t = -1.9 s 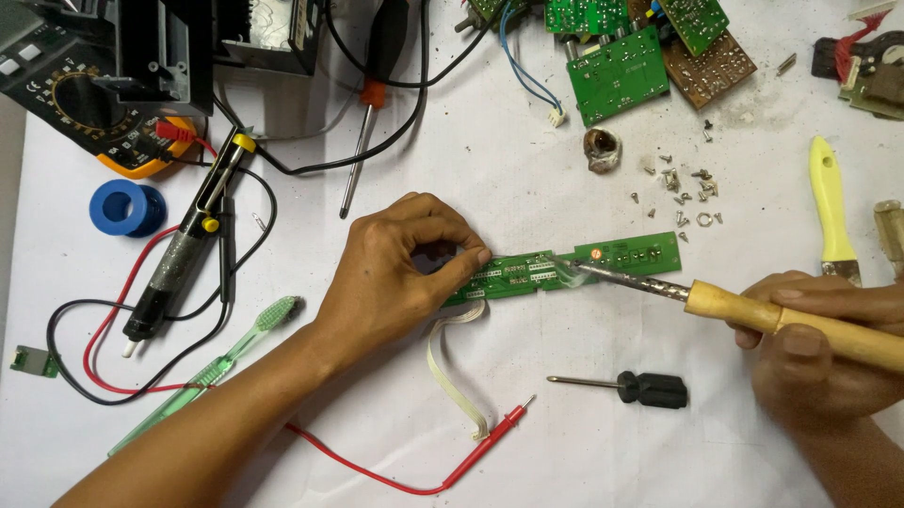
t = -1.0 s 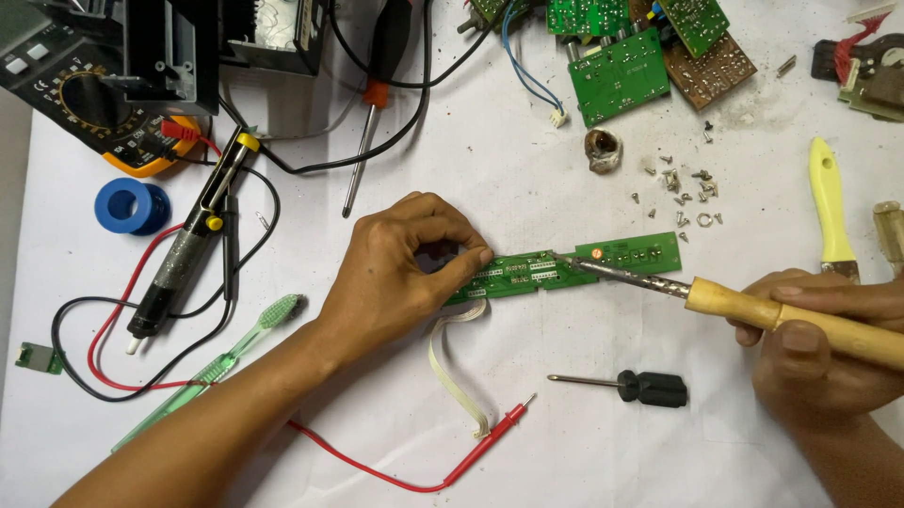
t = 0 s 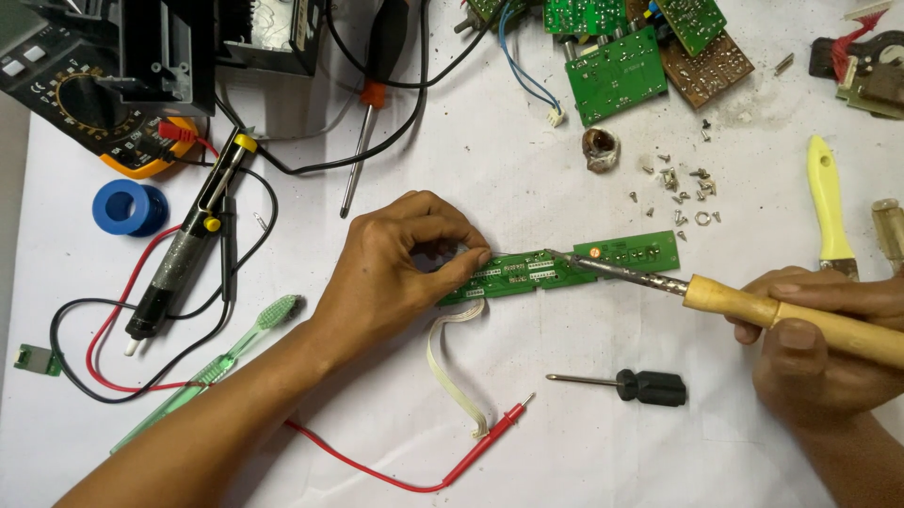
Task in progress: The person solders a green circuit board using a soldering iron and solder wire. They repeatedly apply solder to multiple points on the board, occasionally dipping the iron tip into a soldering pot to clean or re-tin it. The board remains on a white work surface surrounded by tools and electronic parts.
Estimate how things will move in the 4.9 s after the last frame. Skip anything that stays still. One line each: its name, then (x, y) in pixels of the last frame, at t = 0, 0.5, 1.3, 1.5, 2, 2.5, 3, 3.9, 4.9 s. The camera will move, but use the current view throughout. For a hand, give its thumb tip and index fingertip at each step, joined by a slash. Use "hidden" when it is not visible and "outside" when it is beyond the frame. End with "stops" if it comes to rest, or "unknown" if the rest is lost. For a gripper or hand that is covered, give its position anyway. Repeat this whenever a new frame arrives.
wooden-handled soldering iron: (718, 299) (715, 300) (720, 296) (720, 293) (711, 292) (713, 291) (702, 297) (722, 290) (810, 142)
thin piece of solder wire: (508, 254) (508, 253) (500, 243) (499, 239) (499, 240) (495, 223) (493, 218) (494, 218) hidden
left hand: (484, 256)/(490, 253) (484, 257)/(490, 254) (476, 248)/(484, 240) (475, 237)/(475, 237) (479, 235)/(476, 239) (466, 220)/(468, 222) (467, 216)/(464, 222) (469, 218)/(465, 223) (545, 124)/(547, 124)
right hand: (790, 314)/(791, 296) (780, 309)/(764, 330) (789, 310)/(792, 293) (787, 306)/(784, 300) (777, 305)/(777, 291) (783, 305)/(780, 291) (766, 315)/(778, 290) (808, 322)/(794, 288) outside/(884, 132)

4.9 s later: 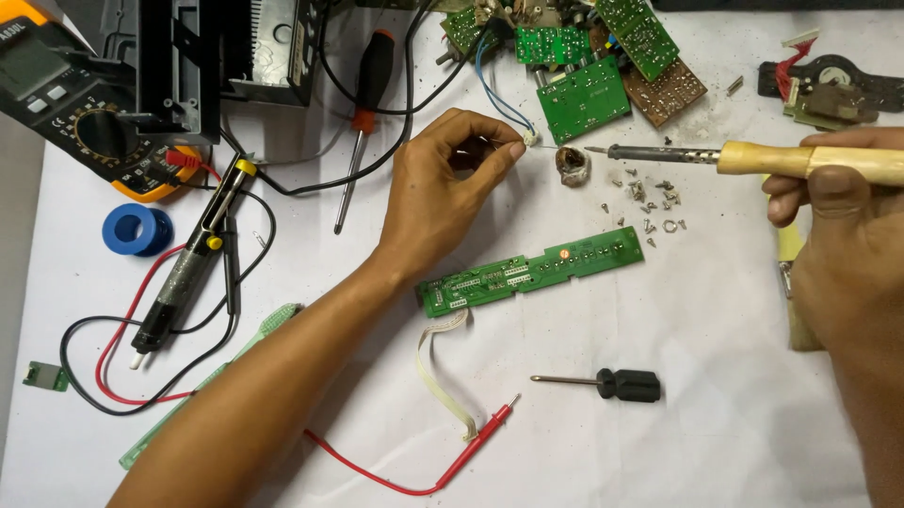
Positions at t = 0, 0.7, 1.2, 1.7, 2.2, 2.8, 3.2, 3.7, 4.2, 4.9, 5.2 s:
wooden-handled soldering iron: (753, 158) (728, 172) (750, 173) (729, 182) (722, 184) (716, 186) (716, 185) (725, 182) (732, 183) stops
left hand: (518, 148)/(519, 148) (519, 146)/(520, 145) (523, 147)/(523, 152) (529, 153)/(526, 151) (528, 156)/(526, 154) (528, 157)/(529, 155) (528, 157)/(529, 154) (529, 158)/(528, 155) (536, 161)/(535, 151) stops
right hand: (839, 145)/(815, 149) (811, 154)/(806, 159) (845, 159)/(815, 162) (805, 176)/(800, 175) (793, 177)/(792, 177) (782, 186)/(788, 178) (781, 182)/(790, 175) (800, 182)/(797, 176) (812, 184)/(802, 175) stops

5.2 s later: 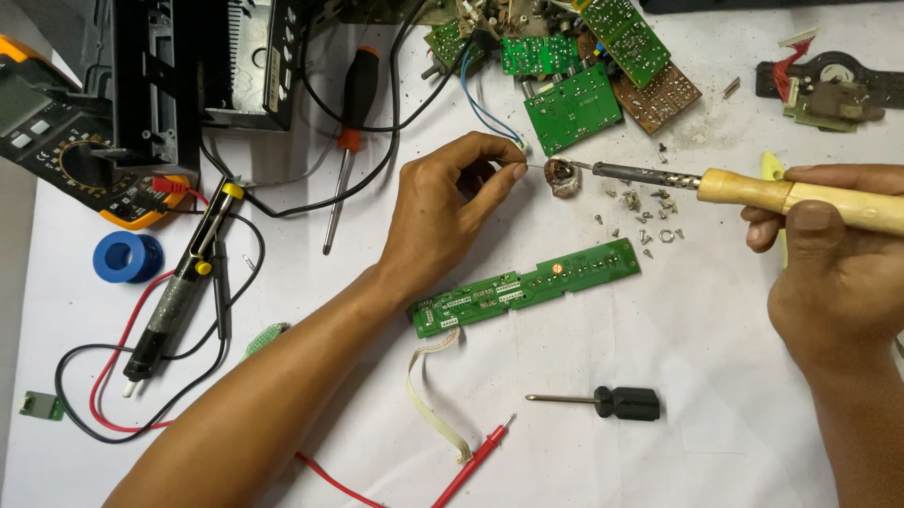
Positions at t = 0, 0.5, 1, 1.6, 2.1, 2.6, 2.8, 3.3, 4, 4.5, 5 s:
wooden-handled soldering iron: (732, 189) (732, 190) (740, 183) (739, 186) (762, 171) (746, 177) (746, 177) (748, 178) (750, 178) (752, 177) (767, 172)
right hand: (815, 194)/(807, 181) (818, 193)/(808, 182) (831, 187)/(817, 178) (826, 191)/(814, 177) (871, 186)/(839, 164) (840, 187)/(819, 172) (844, 184)/(823, 171) (845, 195)/(824, 173) (844, 192)/(827, 172) (850, 196)/(832, 174) (880, 187)/(842, 166)

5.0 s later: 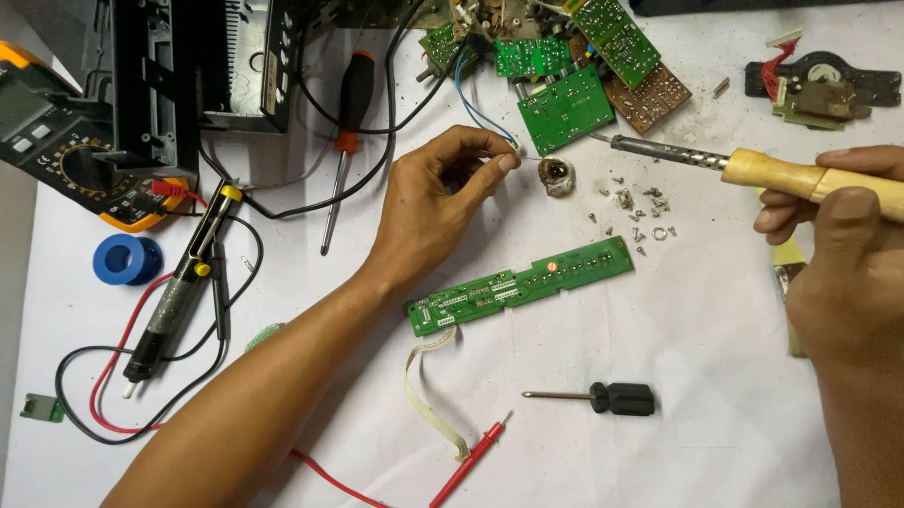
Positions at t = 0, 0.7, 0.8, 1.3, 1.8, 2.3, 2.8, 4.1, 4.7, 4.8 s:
wooden-handled soldering iron: (757, 171) (766, 168) (766, 168) (770, 170) (813, 154) (814, 159) (814, 161) (789, 166) (749, 259) (738, 279)
thin piece of solder wire: (530, 158) (528, 154) (528, 155) (526, 153) (540, 207) (560, 231) (510, 214) (462, 194) (492, 261) (494, 265)
left hand: (512, 159)/(514, 159) (507, 156)/(509, 154) (507, 156)/(509, 154) (505, 152)/(507, 151) (517, 180)/(514, 184) (541, 206)/(530, 209) (488, 192)/(477, 198) (423, 203)/(420, 198) (465, 267)/(465, 259) (467, 267)/(469, 262)
right hand: (865, 184)/(829, 165) (875, 179)/(838, 159) (875, 180)/(839, 160) (888, 184)/(846, 164) outside/(895, 152) outside/(892, 151) outside/(897, 153) outside/(860, 158) (843, 270)/(810, 271) (819, 283)/(799, 282)

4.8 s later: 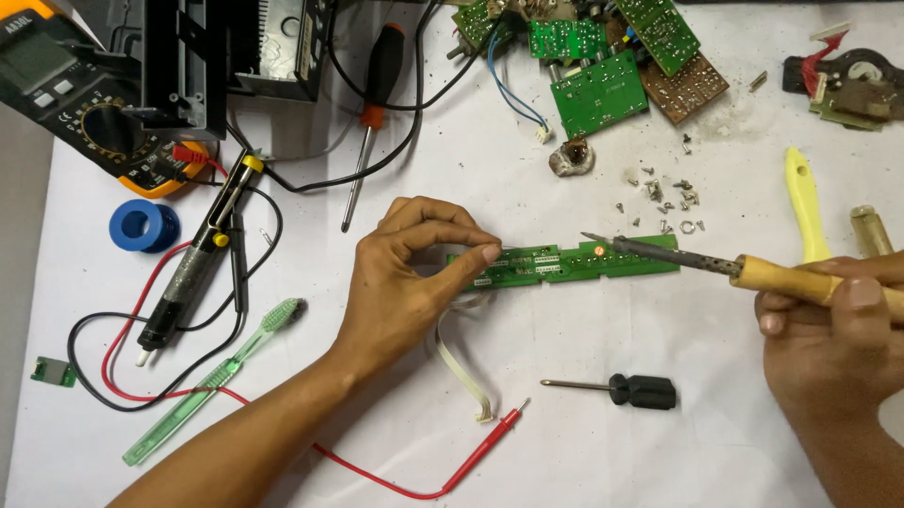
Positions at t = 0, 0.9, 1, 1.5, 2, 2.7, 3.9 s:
wooden-handled soldering iron: (764, 277) (721, 305) (721, 301) (711, 312) (700, 313) stops
right hand: (851, 283)/(828, 282) (805, 308)/(791, 312) (808, 308)/(793, 307) (801, 321)/(792, 320) (781, 324)/(769, 317) (772, 325)/(767, 318) (786, 334)/(780, 321)

